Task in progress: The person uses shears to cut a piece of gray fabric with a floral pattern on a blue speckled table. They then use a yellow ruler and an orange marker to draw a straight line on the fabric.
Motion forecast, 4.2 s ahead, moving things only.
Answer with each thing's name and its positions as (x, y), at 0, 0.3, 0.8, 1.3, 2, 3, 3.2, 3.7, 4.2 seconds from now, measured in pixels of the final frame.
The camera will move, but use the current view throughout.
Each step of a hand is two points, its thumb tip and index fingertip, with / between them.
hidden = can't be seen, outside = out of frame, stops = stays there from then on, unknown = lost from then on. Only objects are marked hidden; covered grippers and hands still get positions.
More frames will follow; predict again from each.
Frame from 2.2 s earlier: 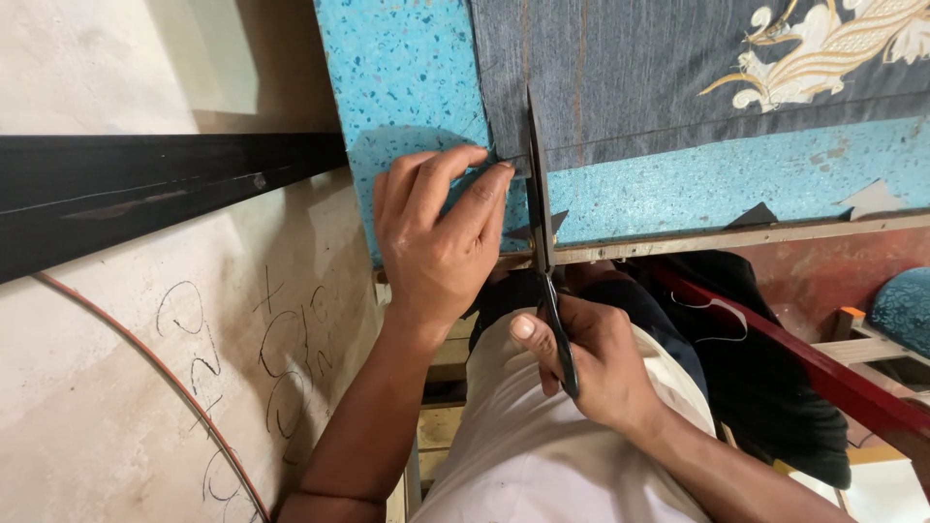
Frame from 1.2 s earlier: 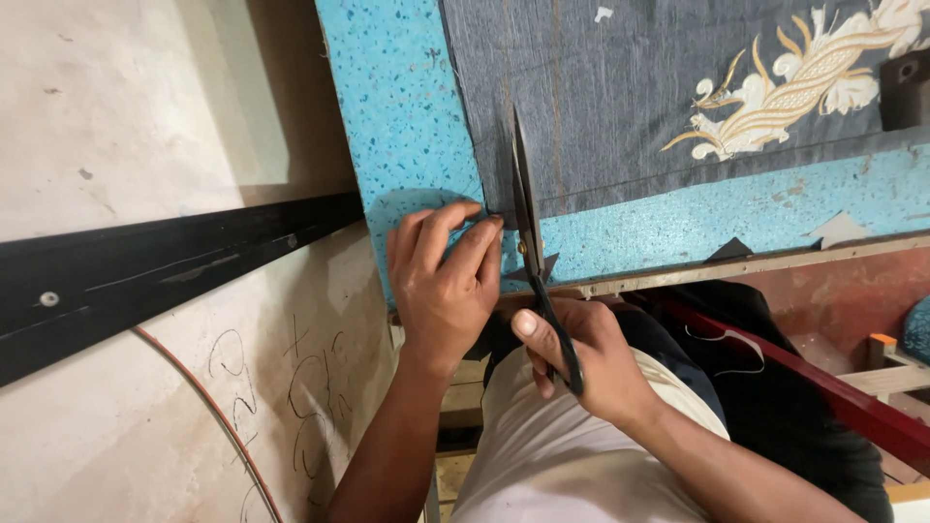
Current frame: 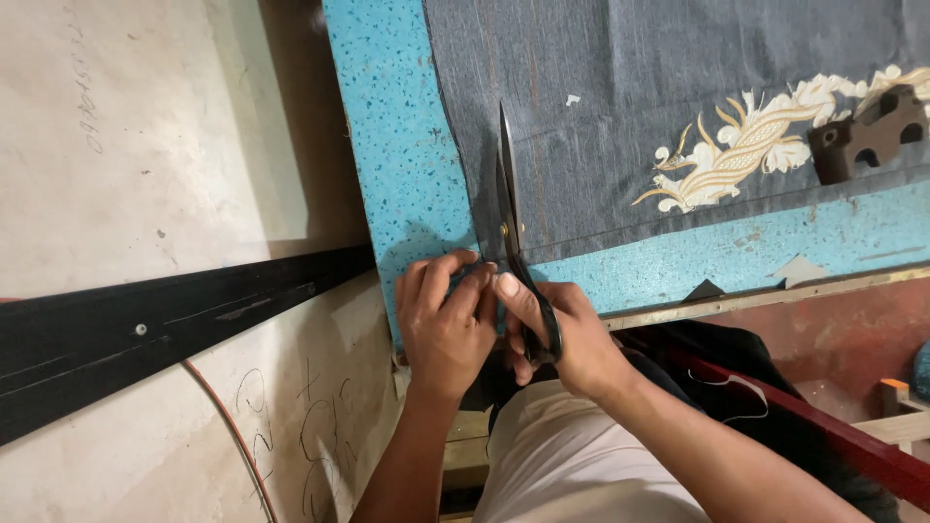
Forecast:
black tailor's shears: (511, 231) (510, 215) (509, 186) (506, 153) (502, 122) (503, 81) (505, 73) (509, 49) (577, 113)
gray fabric with floral embroidery: (697, 109) (704, 104) (716, 92) (723, 87) (725, 82) (720, 82) (725, 81) (727, 81) (750, 62)
right hand: (494, 278)/(506, 337) (490, 262)/(507, 329) (492, 228)/(506, 293) (486, 187)/(508, 270) (488, 150)/(504, 230) (487, 108)/(515, 184) (488, 99)/(517, 178) (492, 78)/(526, 153) (555, 147)/(598, 214)

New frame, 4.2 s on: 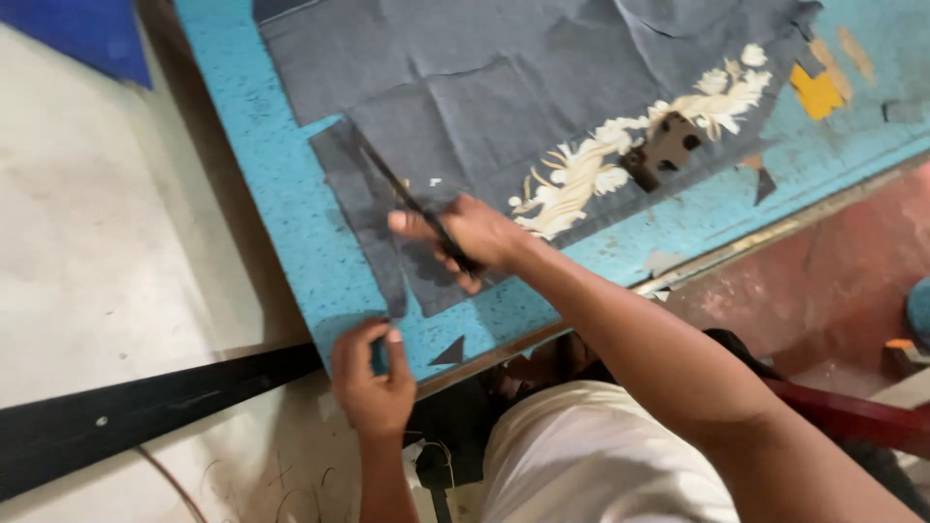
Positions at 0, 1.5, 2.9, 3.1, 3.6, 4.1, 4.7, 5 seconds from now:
black tailor's shears: (407, 196) (875, 25) outside stops
narrow gray fabric strip: (363, 218) hidden outside stops
yellow ruler: hidden hidden hidden outside (768, 19) (792, 33) (772, 20) (766, 18)
orange tailor's chalk: hidden outside hidden outside (915, 86) outside outside outside
left hand: (390, 337)/(388, 333) outside outside (638, 10)/outside (813, 118)/(797, 119) (800, 75)/(796, 44) (807, 62)/(776, 19) (808, 58)/(770, 23)
right hand: (391, 222)/(446, 260) (876, 74)/(904, 65) (880, 125)/(883, 118) (873, 105)/(847, 101) (842, 133)/(813, 131) (869, 114)/(881, 110) (908, 97)/(913, 91) outside/(922, 71)

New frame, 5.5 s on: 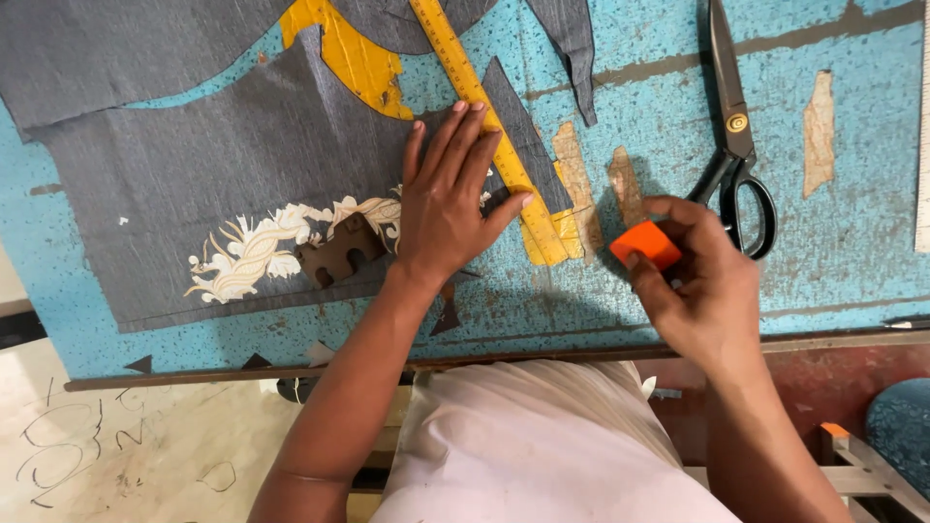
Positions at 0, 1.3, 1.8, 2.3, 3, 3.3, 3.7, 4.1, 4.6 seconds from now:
yellow ruler: (487, 123) (491, 129) (490, 131) (482, 135) (286, 135) (317, 171) (307, 161) (269, 115) (263, 101)
orange tailor's chalk: (644, 247) (531, 145) (568, 242) (660, 337) (652, 313) (607, 290) (507, 196) (335, 16) (270, 5)
left hand: (537, 196)/(498, 135) (526, 197)/(505, 146) (533, 194)/(510, 147) (507, 174)/(469, 121) (322, 138)/(321, 139) (304, 152)/(284, 162) (317, 157)/(218, 169) (288, 101)/(208, 123) (292, 80)/(216, 114)
right hand: (639, 259)/(654, 204) (534, 150)/(547, 132) (586, 233)/(610, 251) (681, 320)/(673, 299) (676, 297)/(664, 274) (635, 277)/(627, 263) (544, 195)/(540, 176) (359, 18)/(366, 6) outside

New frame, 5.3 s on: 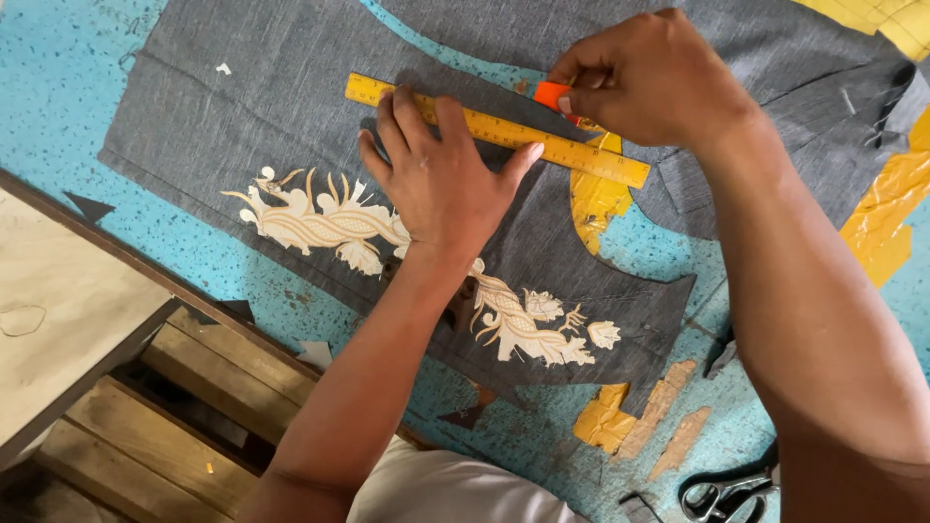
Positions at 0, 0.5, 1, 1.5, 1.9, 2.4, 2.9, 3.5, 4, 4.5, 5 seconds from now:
yellow ruler: (498, 131) (491, 129) (442, 115) (424, 102) (408, 98) (372, 80) (363, 67) (326, 30) (291, 7) outside outside
orange tailor's chalk: (555, 97) (558, 102) (495, 79) (495, 80) (428, 48) (431, 51) (384, 26) (384, 25) outside outside outside
left hand: (534, 144)/(443, 105) (533, 139)/(440, 104) (484, 122)/(362, 73) (468, 119)/(363, 65) (436, 111)/(348, 60) (400, 88)/(274, 11) (387, 81)/(287, 8) (350, 48)/outside (316, 16)/outside (308, 12)/outside outside
right hand: (560, 98)/(552, 89) (571, 100)/(561, 93) (510, 80)/(498, 75) (508, 79)/(500, 71) (439, 50)/(441, 48) (442, 50)/(437, 44) (394, 31)/(392, 28) (394, 31)/(388, 28) outside outside outside

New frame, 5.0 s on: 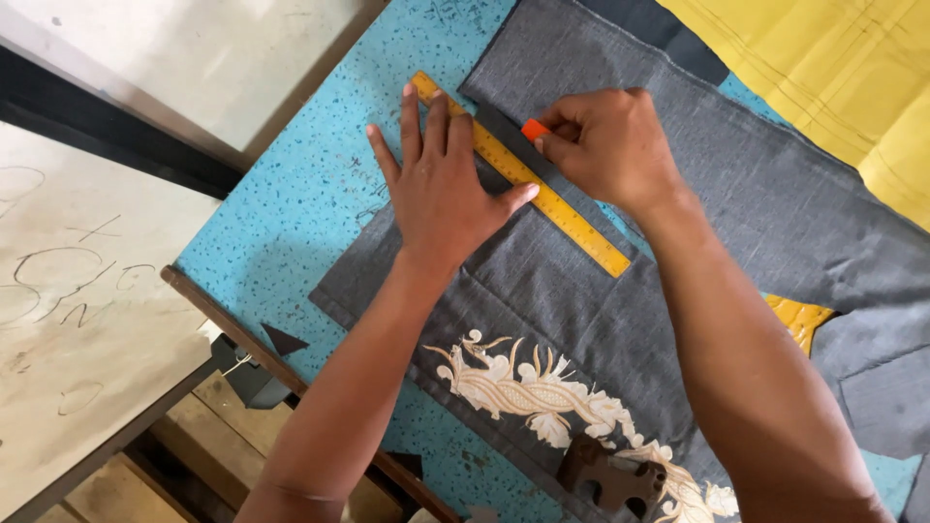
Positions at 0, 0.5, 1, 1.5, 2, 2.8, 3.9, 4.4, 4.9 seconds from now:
gray fabric with floral embroidery: (545, 327) (545, 327) (545, 327) (545, 327) (545, 327) (545, 327) (545, 327) (545, 327) (605, 380)
yellow ruler: (520, 174) (516, 174) (538, 191) (501, 180) (489, 226) (708, 449) (454, 346) (205, 372) (589, 363)
orange tailor's chalk: (535, 131) (470, 89) (791, 404) hidden hidden hidden hidden hidden hidden
brown metal fabric weight: (612, 478) (612, 478) (612, 478) (623, 485) outside outside stops
left hand: (536, 187)/(465, 121) (536, 188)/(457, 96) (466, 151)/(489, 123) (455, 139)/(464, 135) (466, 186)/(460, 187) (658, 506)/(616, 488) (417, 422)/(406, 453) (261, 397)/(227, 408) (597, 391)/(550, 363)
right hand: (543, 137)/(539, 134) (479, 83)/(485, 79) (834, 404)/(799, 392) outside/(660, 520) outside outside outside outside outside

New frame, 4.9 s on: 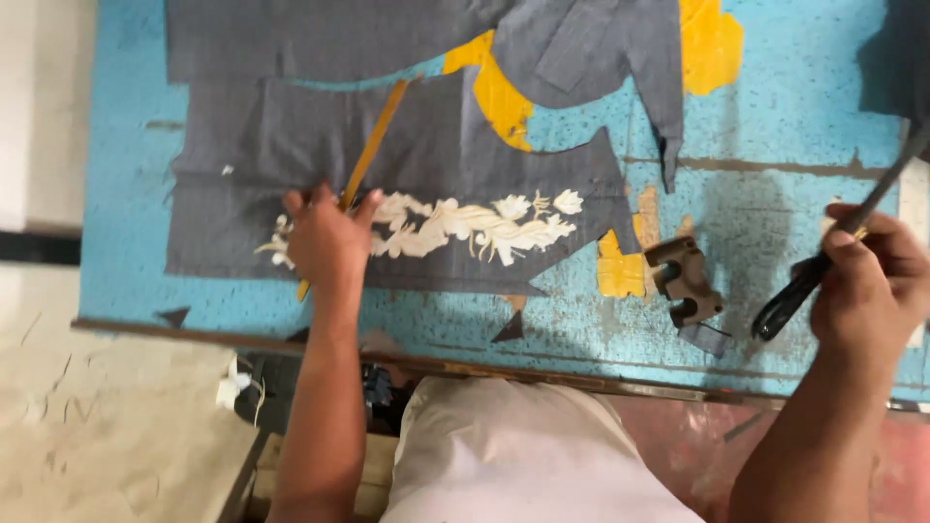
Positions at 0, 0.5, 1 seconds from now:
black tailor's shears: (854, 232) (667, 273) outside
gray fabric with floral embroidery: (400, 189) (436, 211) (232, 225)
yellow ruler: (356, 177) (358, 122) outside
left hand: (378, 193)/(333, 197) (333, 188)/(321, 185) (50, 213)/(33, 201)
right hand: (833, 236)/(835, 217) (643, 269)/(645, 284) (498, 19)/outside

